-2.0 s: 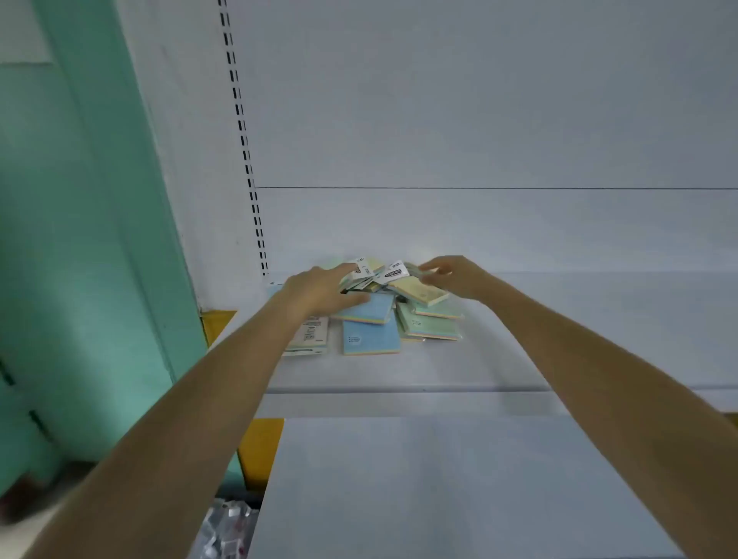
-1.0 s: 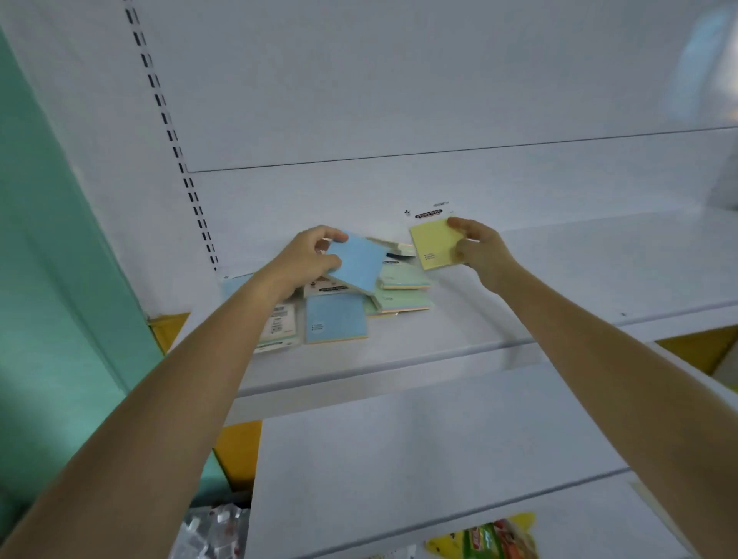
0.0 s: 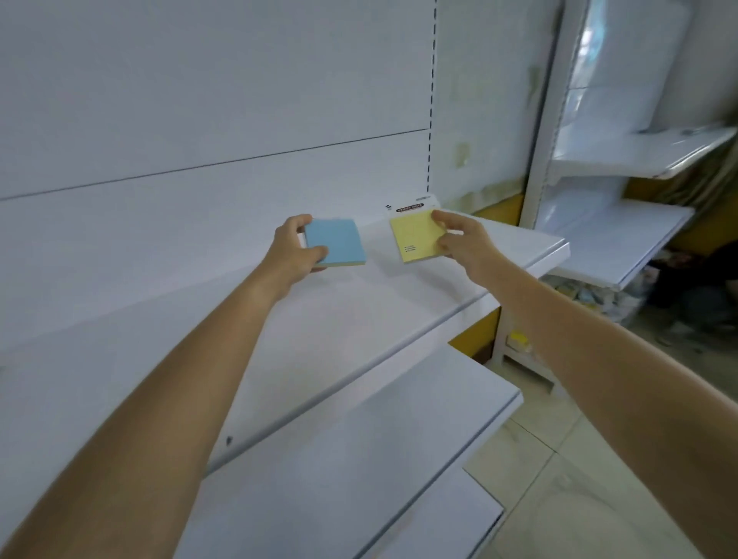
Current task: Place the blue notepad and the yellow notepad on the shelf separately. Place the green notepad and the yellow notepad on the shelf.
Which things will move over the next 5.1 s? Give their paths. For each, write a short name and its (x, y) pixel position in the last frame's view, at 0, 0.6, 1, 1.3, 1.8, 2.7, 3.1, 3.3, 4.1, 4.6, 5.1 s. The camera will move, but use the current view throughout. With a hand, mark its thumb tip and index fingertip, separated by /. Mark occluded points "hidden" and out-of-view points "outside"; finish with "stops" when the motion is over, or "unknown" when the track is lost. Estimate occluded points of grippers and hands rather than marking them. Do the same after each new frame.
blue notepad: (334, 242) (388, 215) (389, 228) stops
yellow notepad: (416, 234) (459, 199) (436, 208) (434, 209) hidden hidden hidden hidden (440, 211) stops
green notepad: outside outside outside outside outside outside outside outside (29, 334) (298, 230) (330, 189)
yellow notepad: outside outside outside outside outside outside outside outside (186, 299) (384, 228) (406, 207)
left hand: (325, 249)/(309, 220) (384, 218)/(367, 200) (388, 228)/(367, 218) (396, 228)/(377, 224) (375, 223)/(351, 214) outside outside outside outside (287, 240)/(272, 211) (325, 198)/(306, 173)
right hand: (445, 245)/(433, 219) (481, 202)/(470, 189) (453, 203)/(445, 204) (445, 209)/(442, 214) (421, 198)/(411, 186) (13, 380)/outside outside outside (232, 291)/(202, 269) (414, 225)/(391, 209) (433, 202)/(411, 190)

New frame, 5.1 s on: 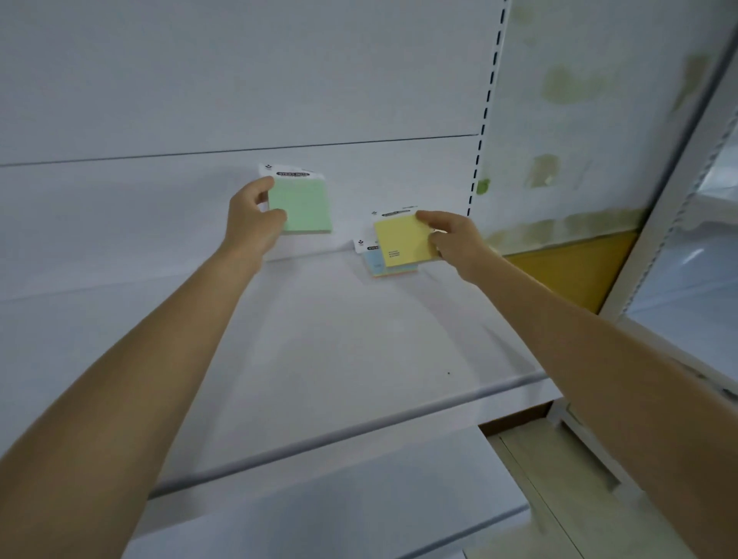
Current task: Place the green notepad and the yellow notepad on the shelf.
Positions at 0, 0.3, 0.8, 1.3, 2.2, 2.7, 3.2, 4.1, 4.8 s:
green notepad: (300, 203) (309, 212) (355, 225) (306, 263) (288, 268) stops
yellow notepad: (405, 239) (445, 224) (463, 239) (466, 240) stops
left hand: (276, 215)/(266, 180) (289, 221)/(280, 190) (339, 236)/(353, 217) (295, 268)/(287, 248) (270, 270)/(267, 259) (56, 319)/(54, 296) outside outside outside
right hand: (440, 239)/(418, 217) (477, 224)/(457, 205) (495, 234)/(475, 224) (451, 221)/(439, 209) (348, 297)/(341, 281) (180, 304)/(174, 290) outside outside outside

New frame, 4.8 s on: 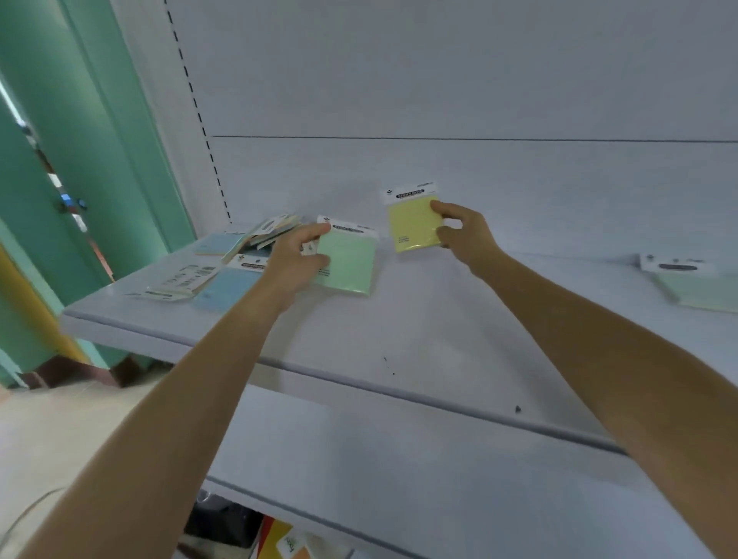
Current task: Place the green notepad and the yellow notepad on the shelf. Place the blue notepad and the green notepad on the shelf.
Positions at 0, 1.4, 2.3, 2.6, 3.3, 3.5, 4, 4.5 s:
green notepad: (346, 259) (709, 279) (701, 285) stops
yellow notepad: (415, 221) outside outside outside outside stops
blue notepad: (228, 287) (228, 287) (228, 287) (228, 287) (228, 287) (228, 287) (228, 287) (246, 284)
left hand: (330, 258)/(334, 224) (706, 276)/(692, 272) outside outside outside (628, 321)/(609, 309) (281, 295)/(280, 287) (254, 286)/(241, 252)
right hand: (451, 233)/(439, 206) outside outside outside outside (672, 279)/(644, 252) (374, 275)/(367, 258) (322, 247)/(333, 225)

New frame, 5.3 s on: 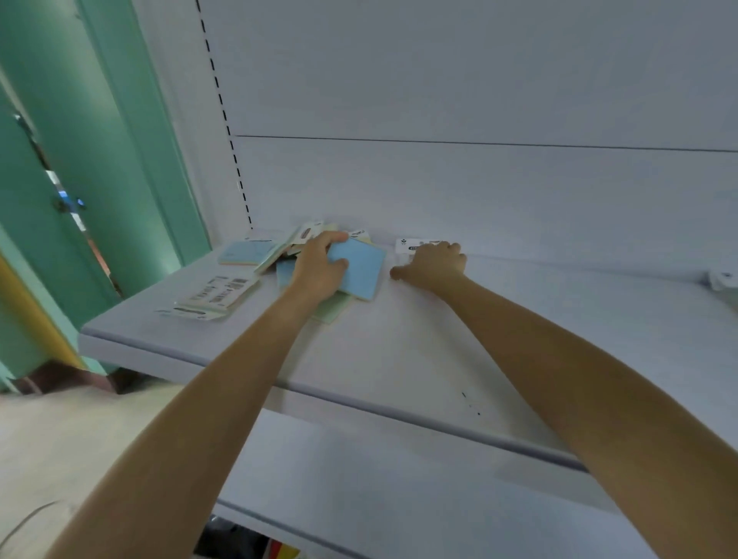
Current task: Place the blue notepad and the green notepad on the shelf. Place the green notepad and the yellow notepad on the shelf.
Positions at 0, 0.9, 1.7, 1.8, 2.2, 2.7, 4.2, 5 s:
blue notepad: (356, 267) (473, 270) (663, 295) (653, 293) (701, 263) outside outside outside
green notepad: (415, 249) (599, 305) outside outside outside stops
left hand: (338, 261)/(342, 237) (460, 271)/(464, 236) (669, 296)/(652, 260) (663, 297)/(644, 260) (712, 268)/(697, 231) outside (621, 304)/(599, 277) (336, 303)/(315, 301)
right hand: (395, 271)/(424, 256) (663, 318)/(635, 286) outside outside outside outside (724, 352)/(703, 298) (374, 234)/(383, 228)

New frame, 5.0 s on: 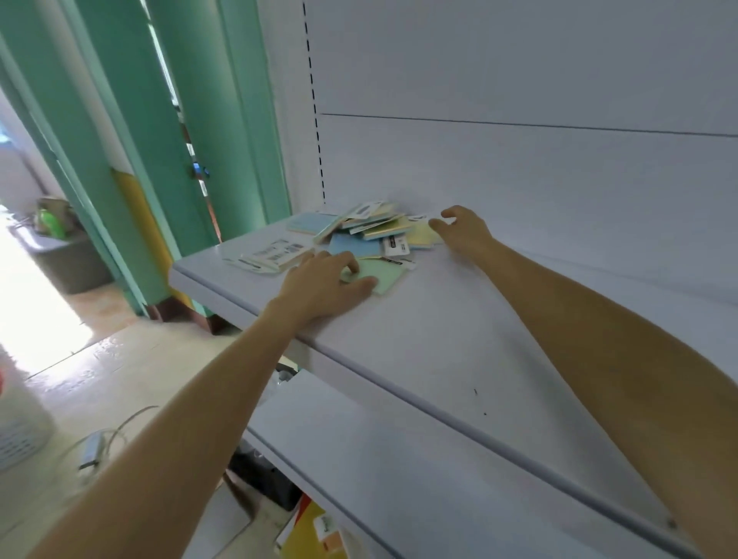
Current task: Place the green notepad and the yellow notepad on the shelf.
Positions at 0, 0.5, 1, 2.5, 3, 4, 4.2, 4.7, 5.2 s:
green notepad: (381, 274) (394, 285) (460, 298) outside outside outside outside outside outside
yellow notepad: (422, 234) (431, 243) (556, 287) hidden outside outside stops
left hand: (373, 279)/(357, 275) (394, 292)/(390, 270) (443, 284)/(479, 263) outside outside outside outside outside (718, 319)/(665, 291)
right hand: (430, 219)/(443, 215) (444, 247)/(447, 228) (594, 295)/(580, 262) unknown

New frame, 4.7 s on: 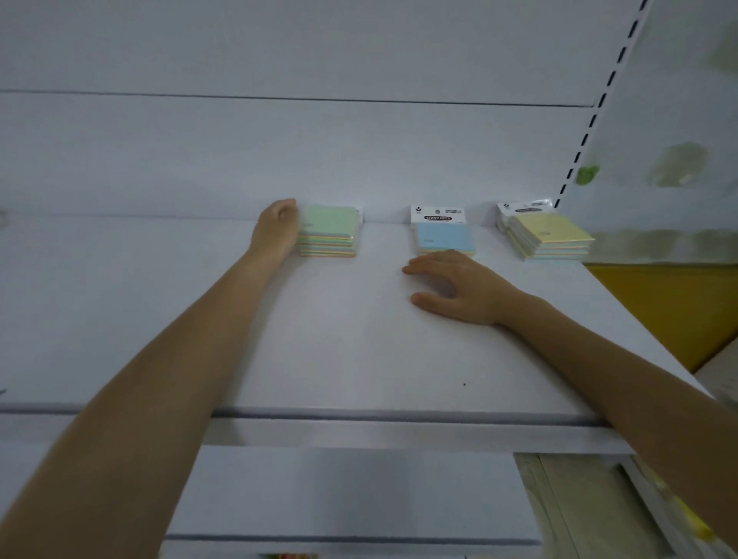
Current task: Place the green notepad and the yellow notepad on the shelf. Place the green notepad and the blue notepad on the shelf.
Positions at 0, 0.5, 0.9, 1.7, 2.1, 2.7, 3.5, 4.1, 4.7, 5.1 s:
green notepad: outside outside outside outside outside outside outside outside (235, 244) (325, 205)
blue notepad: outside outside outside outside outside (14, 275) outside (78, 265) (376, 273) (424, 252)
left hand: (288, 208)/(293, 203) (111, 233)/(106, 221) outside outside outside outside outside outside (198, 257)/(203, 217) (309, 206)/(298, 182)
right hand: (410, 300)/(402, 271) (156, 262)/(151, 232) outside outside outside outside/(10, 260) outside (52, 291)/(60, 252) (384, 300)/(384, 259) (436, 275)/(436, 240)

